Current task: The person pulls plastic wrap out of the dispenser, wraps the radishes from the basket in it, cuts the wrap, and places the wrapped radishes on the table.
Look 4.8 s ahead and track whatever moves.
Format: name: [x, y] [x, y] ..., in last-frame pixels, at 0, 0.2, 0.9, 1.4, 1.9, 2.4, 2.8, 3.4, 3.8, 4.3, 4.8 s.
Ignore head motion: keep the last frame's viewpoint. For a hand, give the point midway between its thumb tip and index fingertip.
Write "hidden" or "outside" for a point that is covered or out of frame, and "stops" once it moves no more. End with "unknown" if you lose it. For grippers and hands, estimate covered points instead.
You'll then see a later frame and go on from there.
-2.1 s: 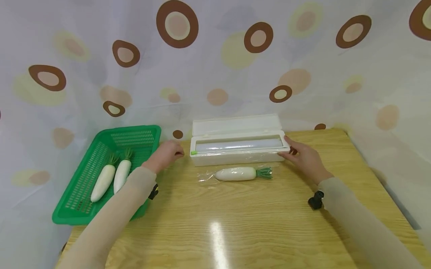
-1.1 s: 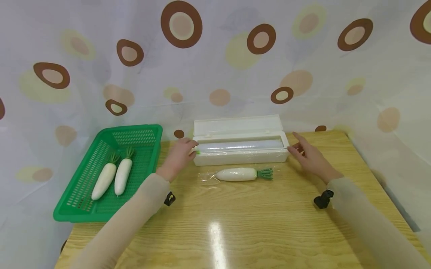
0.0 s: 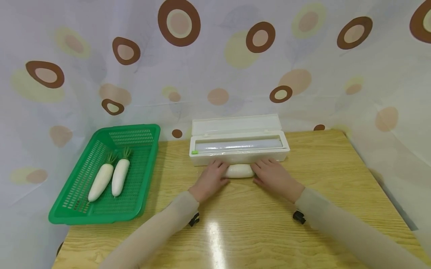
white radish with green top: [240, 171] [240, 171] [240, 187] [244, 204] [244, 204] [243, 202] [243, 202] [243, 200] [242, 198] [242, 194] [241, 188]
clear plastic wrap sheet: [239, 167] [239, 166] [239, 178] [241, 195] [241, 194] [240, 193] [240, 193] [240, 193] [241, 193] [241, 192] [241, 187]
left hand: [234, 171] [234, 170] [233, 184] [235, 202] [236, 202] [235, 199] [234, 198] [231, 202] [231, 198] [230, 192] [229, 186]
right hand: [256, 172] [257, 171] [257, 185] [262, 201] [262, 201] [262, 200] [263, 198] [265, 200] [265, 198] [265, 192] [263, 187]

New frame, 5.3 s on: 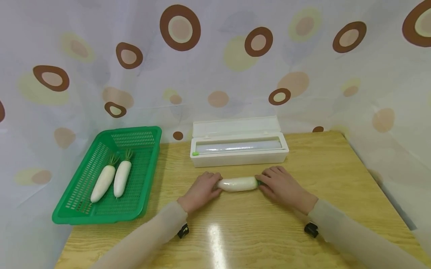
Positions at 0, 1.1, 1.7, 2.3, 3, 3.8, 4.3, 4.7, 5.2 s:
white radish with green top: [240, 184] [240, 185] [243, 200] [242, 191] [241, 186] stops
clear plastic wrap sheet: [240, 184] [240, 185] [243, 200] [242, 191] [241, 186] stops
left hand: [227, 184] [227, 184] [231, 198] [230, 191] [228, 188] [223, 187] [218, 186] [225, 193] [226, 190]
right hand: [260, 181] [255, 181] [259, 196] [259, 188] [256, 183] stops

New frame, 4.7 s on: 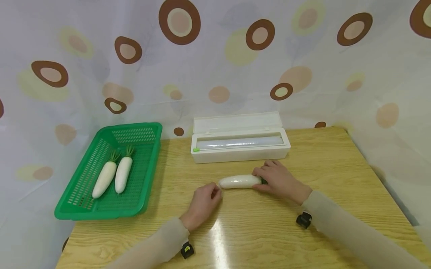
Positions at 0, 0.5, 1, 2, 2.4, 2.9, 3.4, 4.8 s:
left hand: [226, 190] [227, 186] [229, 189] [230, 180] stops
right hand: [256, 180] [256, 181] [256, 182] [256, 181] [256, 179] [257, 179] [256, 176] [268, 179]

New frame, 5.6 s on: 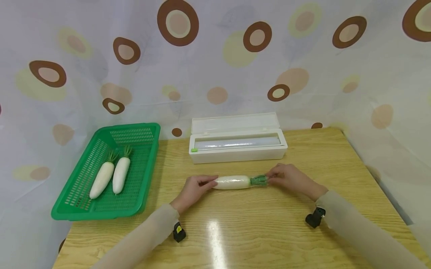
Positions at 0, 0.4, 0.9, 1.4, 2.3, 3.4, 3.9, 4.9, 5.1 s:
white radish with green top: [235, 182] [234, 181] [233, 182] [234, 186] [235, 191] [236, 191] [237, 191] [247, 198] [247, 197]
clear plastic wrap sheet: [235, 182] [234, 181] [233, 182] [235, 186] [235, 191] [236, 190] [237, 190] [247, 198] [248, 196]
left hand: [223, 178] [223, 179] [223, 182] [226, 186] [226, 190] [228, 189] [228, 192] [238, 204] [231, 197]
right hand: [270, 178] [270, 174] [269, 174] [270, 178] [261, 175] [272, 186] [270, 174] [246, 198] [247, 197]

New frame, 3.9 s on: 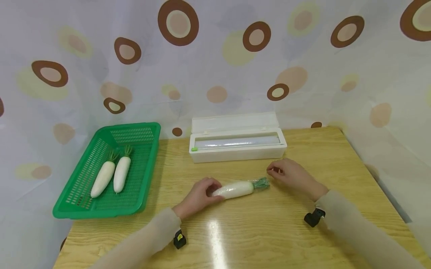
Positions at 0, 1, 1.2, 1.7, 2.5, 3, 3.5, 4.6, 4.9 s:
white radish with green top: [237, 189] [246, 196] [247, 195] [258, 186] [338, 149] [332, 149] stops
clear plastic wrap sheet: [237, 189] [247, 196] [248, 195] [259, 186] [338, 150] [333, 150] stops
left hand: [228, 191] [238, 202] [231, 195] [221, 188] [214, 186] [213, 185] [214, 186] [211, 156] [208, 146]
right hand: [269, 173] [245, 197] [247, 195] [265, 183] [340, 148] [335, 149] [334, 149] [312, 139] [292, 142]

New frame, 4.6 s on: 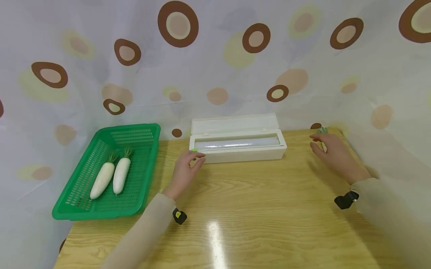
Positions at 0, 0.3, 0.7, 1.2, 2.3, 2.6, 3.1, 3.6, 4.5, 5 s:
clear plastic wrap sheet: [238, 146] [238, 146] [238, 146] [238, 145] [238, 144] [237, 143] [238, 142] [238, 140] [237, 132] [237, 127]
left hand: [211, 157] [208, 147] [204, 147] [207, 149] [207, 147] [207, 144] [208, 145] [207, 140] [202, 129] [198, 123]
right hand: [312, 140] [292, 143] [280, 144] [279, 145] [278, 142] [278, 141] [278, 140] [277, 138] [281, 125] [284, 116]

